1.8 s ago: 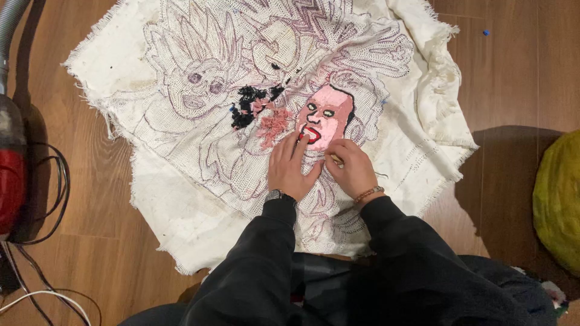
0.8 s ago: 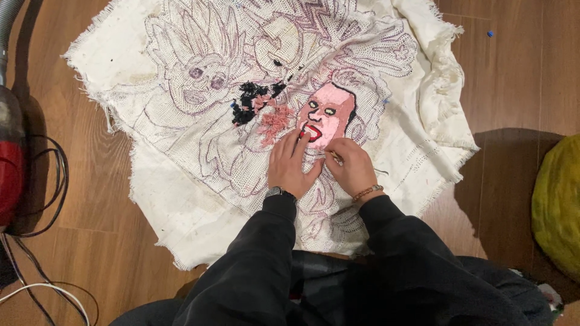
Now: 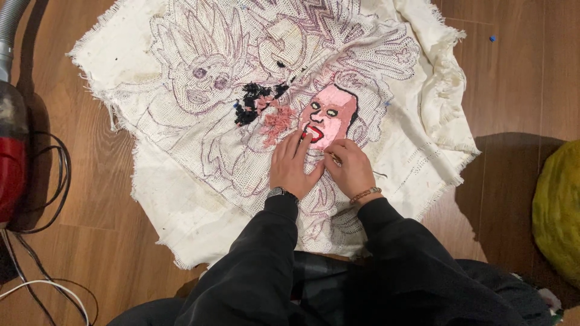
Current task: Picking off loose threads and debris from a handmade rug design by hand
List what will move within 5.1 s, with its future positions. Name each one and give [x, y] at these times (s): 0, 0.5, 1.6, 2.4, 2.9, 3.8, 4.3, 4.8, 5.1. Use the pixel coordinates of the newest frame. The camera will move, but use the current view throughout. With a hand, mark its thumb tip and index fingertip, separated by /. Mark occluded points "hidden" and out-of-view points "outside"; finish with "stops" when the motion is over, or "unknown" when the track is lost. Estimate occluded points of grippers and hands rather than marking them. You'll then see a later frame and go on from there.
small wooden-handled picking tool: [336, 159] [336, 155] [325, 150] [326, 150] [343, 138] [329, 111] [305, 103] [281, 95] [280, 101]
clump of pink yarn scraps: [276, 123] [276, 123] [276, 123] [276, 123] [276, 123] [276, 123] [281, 120] [267, 93] [259, 96]
left hand: [322, 163]/[311, 134] [322, 162]/[311, 134] [321, 163]/[311, 134] [321, 162]/[311, 134] [322, 161]/[311, 133] [326, 161]/[311, 132] [326, 164]/[313, 146] [327, 165]/[317, 142] [322, 173]/[318, 165]
right hand: [325, 156]/[326, 154] [325, 150]/[323, 148] [319, 152]/[320, 149] [323, 152]/[324, 149] [334, 141]/[335, 133] [310, 116]/[314, 113] [272, 129]/[289, 102] [259, 98]/[269, 87] [264, 149]/[269, 125]

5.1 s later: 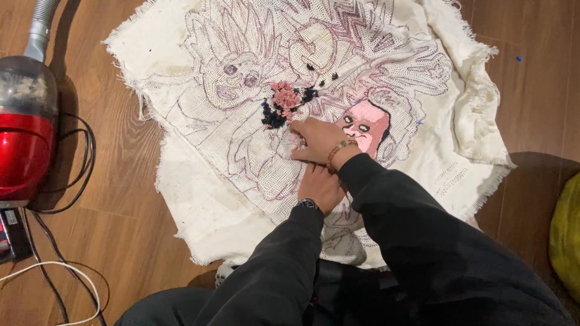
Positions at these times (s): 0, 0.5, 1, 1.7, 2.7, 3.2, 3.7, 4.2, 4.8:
small wooden-handled picking tool: [309, 107] [307, 117] [306, 131] [380, 148] [372, 180] [372, 180] hidden hidden hidden
left hand: [342, 182]/[339, 174] [353, 177]/[345, 164] [348, 181]/[340, 168] [358, 182]/[341, 148] stops
right hand: [289, 154]/[294, 130] [293, 126]/[295, 112] [298, 138]/[302, 130] [368, 149]/[366, 139] [362, 178]/[364, 176] [361, 176]/[363, 175] [363, 175]/[364, 173] stops

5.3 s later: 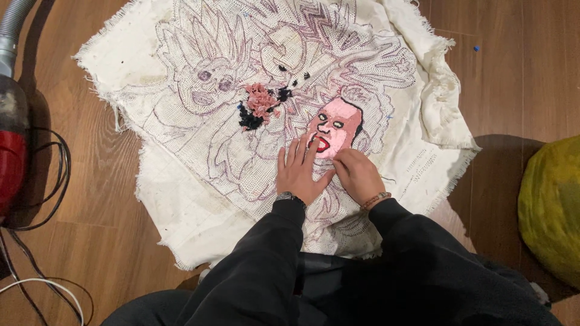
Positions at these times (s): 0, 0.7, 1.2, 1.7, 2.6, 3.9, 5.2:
left hand: [335, 171]/[317, 139] [336, 171]/[317, 139] [335, 171]/[317, 139] [335, 171]/[317, 139] [327, 162]/[326, 152] [320, 161]/[321, 158] [321, 159]/[322, 157]
right hand: [333, 163]/[335, 161] [334, 161]/[334, 159] [333, 163]/[334, 161] [332, 161]/[332, 159] [346, 160]/[338, 141] [334, 160]/[332, 154] [335, 159]/[333, 157]

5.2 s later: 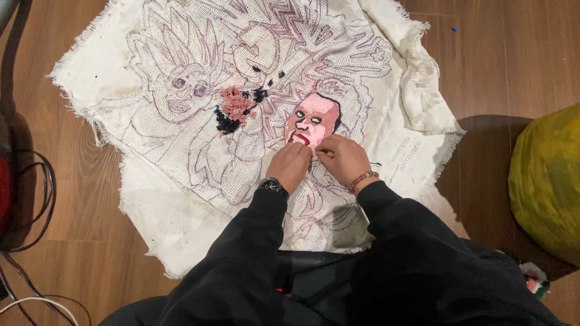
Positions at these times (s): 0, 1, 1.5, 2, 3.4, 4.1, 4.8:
left hand: [306, 156]/[307, 154] [300, 155]/[306, 152] [301, 158]/[301, 151] [305, 155]/[307, 152] [296, 167]/[291, 153] [297, 153]/[295, 153] [296, 152]/[293, 156]

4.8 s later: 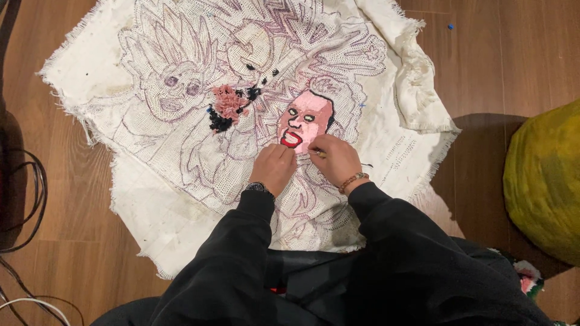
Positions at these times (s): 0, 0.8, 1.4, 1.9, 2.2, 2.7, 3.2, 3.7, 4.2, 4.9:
small wooden-handled picking tool: [320, 153] [320, 152] [312, 154] [315, 155] [317, 154] [320, 153] [321, 152] [325, 147] [314, 150] [305, 158]
left hand: [293, 153]/[290, 157] [294, 154]/[290, 157] [289, 154]/[287, 154] [292, 161]/[293, 154] [283, 156]/[280, 156] [292, 167]/[292, 164] [276, 162]/[278, 162] [234, 113]/[234, 110] [268, 134]/[263, 126] [301, 167]/[279, 131]
right hand: [311, 155]/[311, 150] [311, 153]/[311, 148] [304, 157]/[302, 150] [306, 158]/[301, 151] [306, 156]/[303, 150] [310, 154]/[307, 148] [309, 154]/[308, 148] [313, 150]/[319, 145] [305, 151]/[301, 145] [296, 156]/[296, 155]

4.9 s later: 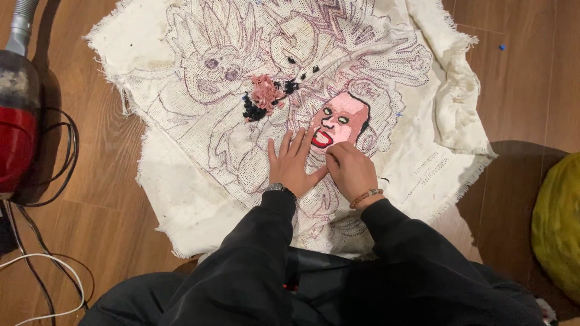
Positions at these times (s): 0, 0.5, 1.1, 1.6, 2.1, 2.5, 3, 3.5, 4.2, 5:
small wooden-handled picking tool: [335, 159] [347, 160] [342, 163] [343, 162] [343, 159] [342, 162] [341, 161] [341, 161] [342, 155] [336, 155]

